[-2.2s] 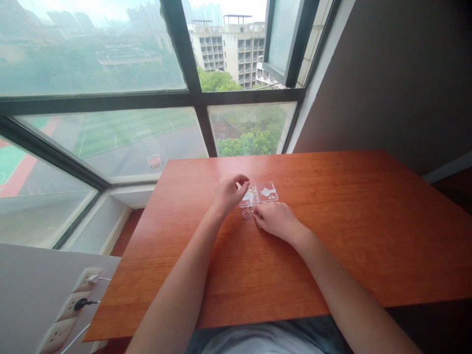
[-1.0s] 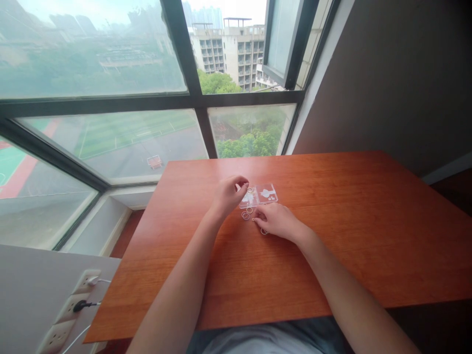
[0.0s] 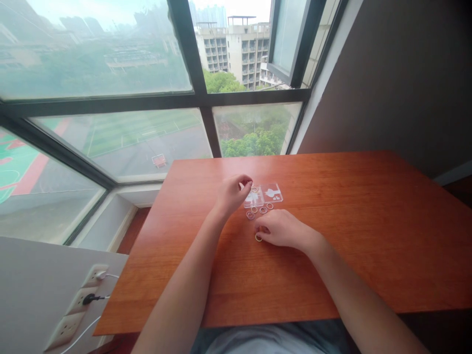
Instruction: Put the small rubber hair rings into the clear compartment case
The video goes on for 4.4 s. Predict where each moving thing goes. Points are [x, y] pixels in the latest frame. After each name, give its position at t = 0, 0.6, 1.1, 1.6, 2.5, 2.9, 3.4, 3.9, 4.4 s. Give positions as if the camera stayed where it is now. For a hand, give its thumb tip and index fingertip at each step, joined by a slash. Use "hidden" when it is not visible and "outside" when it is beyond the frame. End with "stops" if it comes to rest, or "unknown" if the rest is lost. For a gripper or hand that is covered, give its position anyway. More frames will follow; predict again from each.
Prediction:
small rubber hair ring: [258, 237] [260, 208] [269, 193] [271, 192] [253, 186] hidden hidden hidden hidden
left hand: [250, 184]/[252, 185] [251, 185]/[253, 185] [252, 185]/[254, 186] [270, 194]/[269, 198] [252, 183]/[252, 185] stops
right hand: [263, 232]/[261, 236] [263, 212]/[262, 213] [272, 195]/[271, 196] [274, 193]/[274, 194] [273, 194]/[271, 195] [272, 198]/[269, 197] [270, 205]/[269, 203] [272, 211]/[268, 211] [274, 212]/[271, 213]

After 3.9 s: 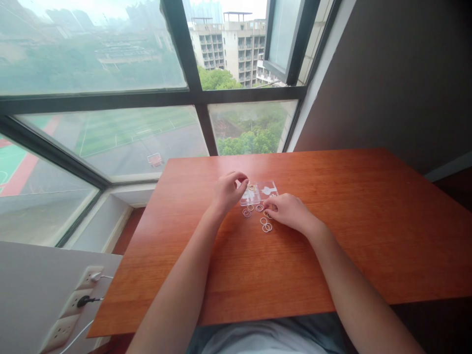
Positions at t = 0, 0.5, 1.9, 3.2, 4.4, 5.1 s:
small rubber hair ring: [267, 211] [267, 210] [265, 194] [252, 184] hidden hidden
small rubber hair ring: [250, 206] [250, 206] [250, 206] [250, 206] [253, 207] [261, 193]
right hand: [269, 209]/[264, 209] [270, 210]/[267, 211] [270, 197]/[268, 196] [270, 195]/[268, 194] [255, 211]/[258, 215] [264, 196]/[263, 196]

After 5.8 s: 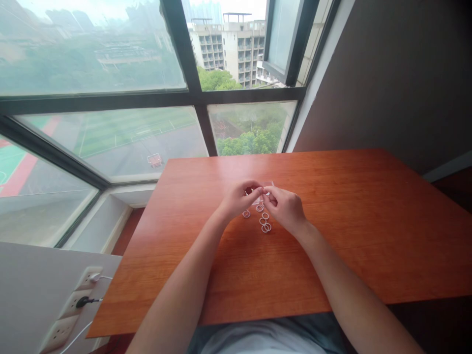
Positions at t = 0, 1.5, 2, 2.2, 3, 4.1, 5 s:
small rubber hair ring: [260, 207] [260, 207] [260, 206] [261, 193] [263, 191] hidden hidden
left hand: [264, 190]/[264, 194] [244, 182]/[246, 182] [245, 182]/[247, 182] [247, 183]/[249, 184] [267, 191]/[265, 195] [242, 187]/[244, 189] [243, 187]/[245, 188]
right hand: [265, 195]/[263, 195] [265, 205]/[264, 204] [263, 207]/[262, 209] [265, 198]/[264, 198] [266, 196]/[263, 193] [256, 211]/[253, 211] [253, 210]/[254, 211]

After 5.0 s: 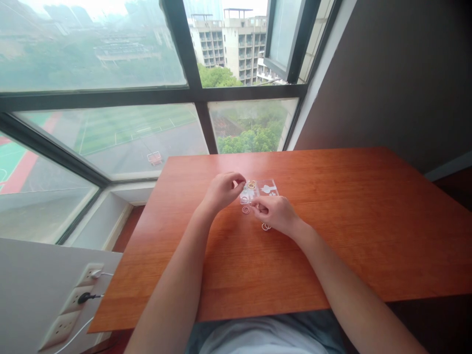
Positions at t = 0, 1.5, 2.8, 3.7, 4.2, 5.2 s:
small rubber hair ring: [245, 209] [245, 209] [250, 212] [255, 198] [259, 193] [258, 194]
small rubber hair ring: [251, 205] hidden hidden [252, 217] stops
left hand: [243, 184]/[246, 186] [244, 185]/[243, 188] [244, 185]/[245, 188] [251, 187]/[251, 191] [260, 193]/[260, 197] [256, 194]/[258, 197]
right hand: [254, 208]/[254, 209] [263, 197]/[261, 197] [253, 214]/[253, 217] [260, 202]/[257, 201] [262, 198]/[259, 197] [262, 199]/[258, 195]

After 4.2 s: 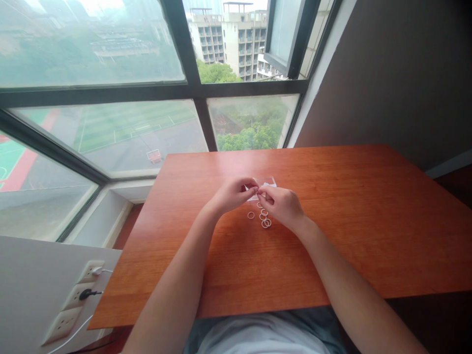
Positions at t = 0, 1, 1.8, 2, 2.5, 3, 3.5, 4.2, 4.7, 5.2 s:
small rubber hair ring: [258, 191] [257, 191] [243, 186] hidden hidden hidden hidden hidden hidden hidden
small rubber hair ring: [251, 215] [251, 215] [251, 215] [251, 215] [252, 215] [255, 207] [256, 207] [257, 197] [256, 194] [244, 187]
left hand: [259, 190]/[259, 195] [255, 192]/[257, 195] [242, 186]/[244, 188] [242, 186]/[245, 188] [244, 186]/[246, 188] [244, 186]/[246, 189] [244, 186]/[246, 189] [247, 187]/[249, 190] [258, 193]/[258, 197] [244, 189]/[244, 193]
right hand: [261, 196]/[258, 194] [261, 197]/[257, 193] [260, 200]/[256, 197] [256, 208]/[253, 207] [254, 213]/[255, 214] [259, 202]/[258, 201] [258, 208]/[260, 211] [260, 199]/[258, 200] [260, 198]/[258, 198] [262, 196]/[259, 194]

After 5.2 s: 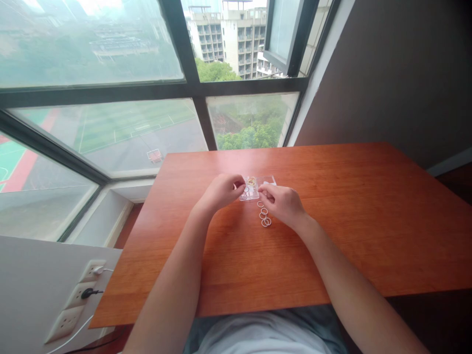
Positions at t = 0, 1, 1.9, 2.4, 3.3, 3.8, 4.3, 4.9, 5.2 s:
small rubber hair ring: hidden [261, 202] [262, 194] [261, 190] [259, 188] [253, 186] hidden hidden hidden
small rubber hair ring: [260, 205] [260, 205] [260, 205] [260, 205] [260, 205] [260, 205] [260, 204] [260, 197] [261, 191]
left hand: [244, 188]/[244, 192] [244, 187]/[247, 189] [245, 187]/[248, 190] [250, 188]/[251, 191] [255, 191]/[258, 193] [251, 190]/[256, 190] stops
right hand: [262, 195]/[259, 193] [262, 205]/[262, 205] [265, 198]/[265, 199] [264, 195]/[262, 195] [264, 193]/[261, 192] [266, 196]/[264, 196] [263, 204]/[263, 204] [263, 198]/[263, 198] [265, 193]/[263, 192]

